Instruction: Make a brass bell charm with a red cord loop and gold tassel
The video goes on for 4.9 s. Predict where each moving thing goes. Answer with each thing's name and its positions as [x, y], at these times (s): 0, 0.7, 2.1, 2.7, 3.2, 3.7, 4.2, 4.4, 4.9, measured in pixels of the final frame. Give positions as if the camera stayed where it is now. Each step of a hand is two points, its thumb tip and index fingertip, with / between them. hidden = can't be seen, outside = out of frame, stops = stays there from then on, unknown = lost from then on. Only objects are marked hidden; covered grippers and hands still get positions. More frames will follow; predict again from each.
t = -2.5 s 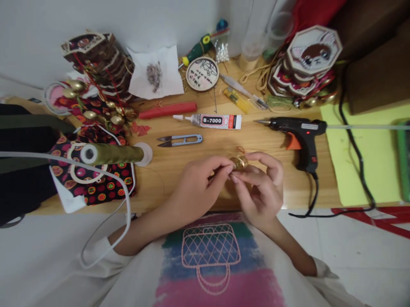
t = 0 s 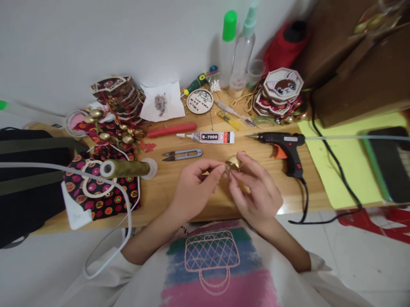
brass bell with red cord loop and gold tassel: [233, 163] [232, 163] [223, 173] [222, 173] [222, 173] [223, 177] [222, 174] stops
left hand: [224, 167]/[226, 172] [224, 168]/[224, 176] [216, 176]/[220, 183] [215, 181]/[217, 190] [217, 179]/[218, 188] [219, 178]/[220, 186] [220, 179]/[222, 183] stops
right hand: [232, 178]/[231, 173] [232, 177]/[229, 171] [223, 178]/[222, 181] [222, 180]/[222, 183] [223, 179]/[222, 181] [230, 182]/[229, 183] [220, 186]/[220, 186] [222, 184]/[220, 186] [224, 184]/[220, 186]

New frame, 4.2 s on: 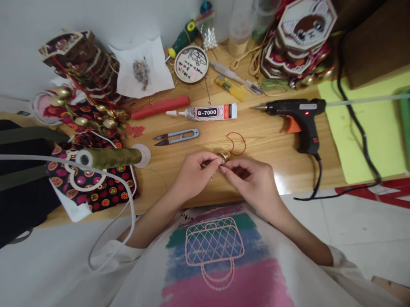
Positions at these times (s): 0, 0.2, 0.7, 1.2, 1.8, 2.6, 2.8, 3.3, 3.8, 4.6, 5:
left hand: [221, 161]/[224, 166] [222, 161]/[224, 166] [224, 159]/[225, 168] [227, 157]/[228, 163] [226, 159]/[230, 164] [226, 162]/[232, 165] [227, 162]/[232, 166] [230, 159]/[231, 166] [231, 161]/[231, 165] [233, 167]/[231, 166] [230, 165]/[231, 167]
right hand: [222, 169]/[222, 170] [224, 168]/[222, 170] [226, 168]/[222, 169] [230, 167]/[227, 169] [229, 168]/[228, 166] [232, 164]/[231, 167] [233, 164]/[232, 166] [233, 167]/[233, 169] stops

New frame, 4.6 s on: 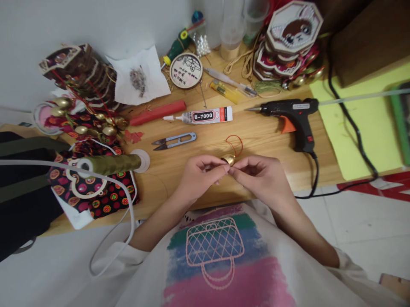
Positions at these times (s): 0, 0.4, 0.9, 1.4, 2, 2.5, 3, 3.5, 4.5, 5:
brass bell with red cord loop and gold tassel: [229, 159] [228, 160] [229, 166] [230, 163] [227, 160] [225, 155] [216, 123] [168, 130] [162, 127] [177, 126]
left hand: [231, 168]/[228, 168] [228, 167]/[229, 169] [226, 170]/[229, 172] [226, 168]/[227, 171] [224, 165]/[223, 169] [223, 160]/[222, 161] [217, 133]/[214, 137] [167, 124]/[167, 129] [163, 142]/[162, 146] [180, 143]/[180, 142]
right hand: [229, 170]/[230, 175] [228, 170]/[231, 174] [226, 165]/[223, 161] [231, 169]/[231, 158] [233, 164]/[226, 156] [230, 163]/[226, 153] [228, 148]/[224, 138] [183, 144]/[166, 125] [186, 145]/[173, 145] [194, 142]/[187, 143]

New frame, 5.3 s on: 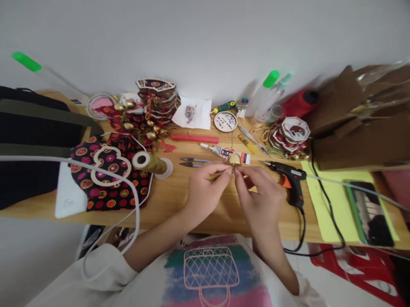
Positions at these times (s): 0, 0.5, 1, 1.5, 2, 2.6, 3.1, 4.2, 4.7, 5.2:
brass bell with red cord loop and gold tassel: [234, 159] [233, 163] [227, 171] [228, 174] [228, 173] [232, 175] [230, 185] [209, 176] [208, 176] [211, 179]
left hand: [229, 171]/[234, 172] [227, 172]/[234, 174] [225, 179]/[229, 182] [227, 180]/[229, 182] [226, 180]/[229, 182] [227, 180]/[227, 181] [232, 190]/[228, 193] [207, 181]/[207, 185] [209, 181]/[206, 187] [210, 184]/[209, 187]
right hand: [239, 172]/[235, 172] [235, 172]/[230, 172] [231, 180]/[226, 181] [232, 179]/[227, 181] [232, 180]/[227, 181] [241, 189]/[237, 188] [233, 193]/[223, 178] unknown

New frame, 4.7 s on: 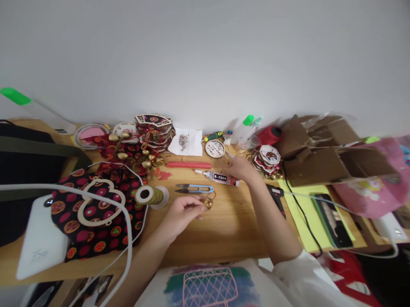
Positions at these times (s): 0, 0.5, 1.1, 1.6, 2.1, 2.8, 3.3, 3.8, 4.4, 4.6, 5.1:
brass bell with red cord loop and gold tassel: [208, 203] [211, 206] [209, 200] [224, 202] [224, 197] [228, 200] [229, 203] stops
left hand: [209, 209]/[207, 214] [211, 211]/[210, 214] [207, 207]/[205, 210] [223, 206]/[222, 210] [223, 203]/[226, 206] [227, 206]/[229, 207] [228, 206]/[226, 206] [228, 207]/[226, 208] stops

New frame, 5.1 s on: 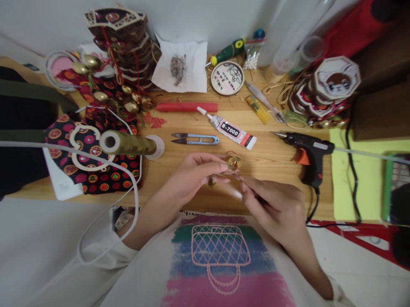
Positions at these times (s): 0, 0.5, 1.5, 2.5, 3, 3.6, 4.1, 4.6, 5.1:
brass bell with red cord loop and gold tassel: [233, 163] [231, 160] [231, 158] [233, 160] [236, 168] [239, 189] [242, 196] stops
long thin metal needle: [236, 175] [238, 177] [236, 172] [237, 173] [245, 171] [245, 184] [245, 184] [246, 185] [247, 187]
left hand: [230, 167]/[228, 167] [228, 167]/[230, 170] [227, 165]/[231, 169] [228, 167]/[232, 170] [233, 173]/[234, 178] [234, 191]/[233, 199] [241, 199]/[235, 202] [243, 198]/[236, 200] [242, 197]/[236, 198]
right hand: [247, 187]/[235, 180] [251, 183]/[243, 187] [245, 182]/[237, 182] [249, 183]/[244, 192] [255, 171]/[257, 179] [243, 157]/[255, 177] [261, 143]/[259, 166] [258, 153]/[262, 173] [249, 157]/[260, 183]

